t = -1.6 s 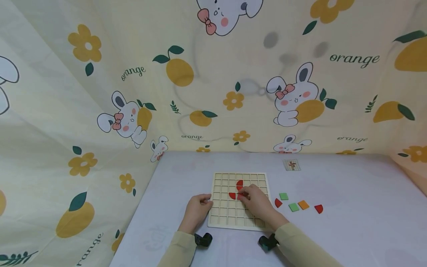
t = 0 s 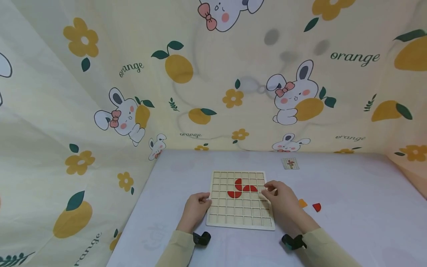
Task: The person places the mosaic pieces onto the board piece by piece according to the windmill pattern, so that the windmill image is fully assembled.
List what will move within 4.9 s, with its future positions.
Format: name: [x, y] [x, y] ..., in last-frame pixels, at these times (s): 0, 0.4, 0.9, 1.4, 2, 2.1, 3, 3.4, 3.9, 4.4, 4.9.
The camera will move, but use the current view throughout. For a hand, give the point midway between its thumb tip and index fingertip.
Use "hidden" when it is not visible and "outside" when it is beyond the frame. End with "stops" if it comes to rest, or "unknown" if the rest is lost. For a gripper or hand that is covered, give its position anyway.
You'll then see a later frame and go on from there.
red quarter-circle tile: [317, 207] [317, 207] [316, 207] [317, 206] [315, 205] [315, 205] [316, 203] [307, 196] [281, 194] [259, 193] [247, 193]
right hand: [267, 190] [295, 193] [322, 199] [321, 203] [320, 206] [320, 206] [321, 207] [313, 198] [288, 198] [265, 194] [253, 193]

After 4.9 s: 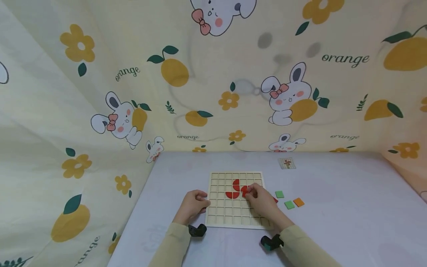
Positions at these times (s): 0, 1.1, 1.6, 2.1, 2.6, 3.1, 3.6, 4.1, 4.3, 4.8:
red quarter-circle tile: [276, 200] [276, 200] [276, 200] [275, 200] [273, 200] [274, 199] [273, 199] [272, 199] [271, 199] [266, 196]
right hand: [250, 193] [249, 197] [249, 199] [256, 192] [276, 200] [276, 201] [278, 202] [276, 203] [275, 203] [270, 199]

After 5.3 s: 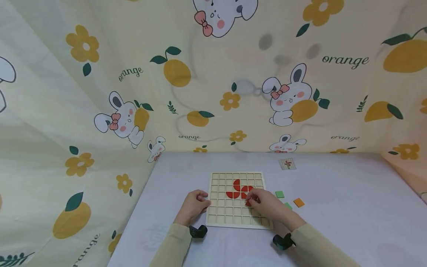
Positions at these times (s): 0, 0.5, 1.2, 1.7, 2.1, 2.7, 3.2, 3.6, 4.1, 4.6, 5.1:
green square tile: [280, 194] [280, 194] [280, 194] [280, 194] [280, 194] [279, 194] [279, 194] [280, 193] [282, 191] [283, 189] [263, 188]
right hand: [251, 202] [248, 202] [249, 204] [249, 204] [251, 203] [280, 191] [284, 193] [285, 193] [286, 192] [289, 189] [269, 188]

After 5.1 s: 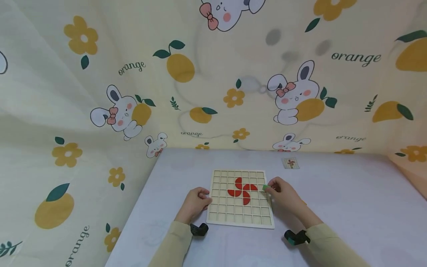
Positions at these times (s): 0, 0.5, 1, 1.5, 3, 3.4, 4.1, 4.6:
green square tile: [266, 188] [246, 196] [238, 199] stops
right hand: [271, 188] [251, 195] [243, 199] [241, 201] [285, 195] [303, 201] [305, 206] [305, 204]

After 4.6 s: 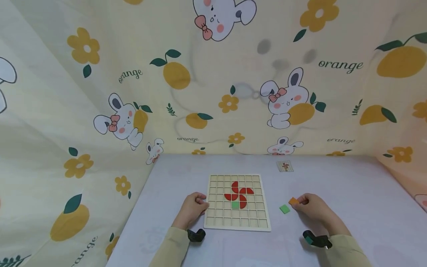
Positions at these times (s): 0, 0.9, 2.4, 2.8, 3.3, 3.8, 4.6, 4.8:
orange square tile: [294, 202] [292, 195] [242, 208] [239, 210] stops
right hand: [300, 204] [297, 197] [247, 207] [244, 209] [241, 211] [240, 212] [276, 197] [286, 196]

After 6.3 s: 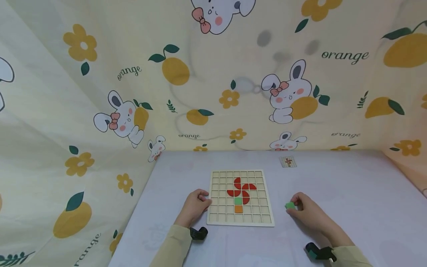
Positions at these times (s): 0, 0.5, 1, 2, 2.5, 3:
green square tile: [290, 205] [289, 204] [267, 202] [238, 216] stops
right hand: [293, 207] [291, 205] [271, 202] [243, 216] stops

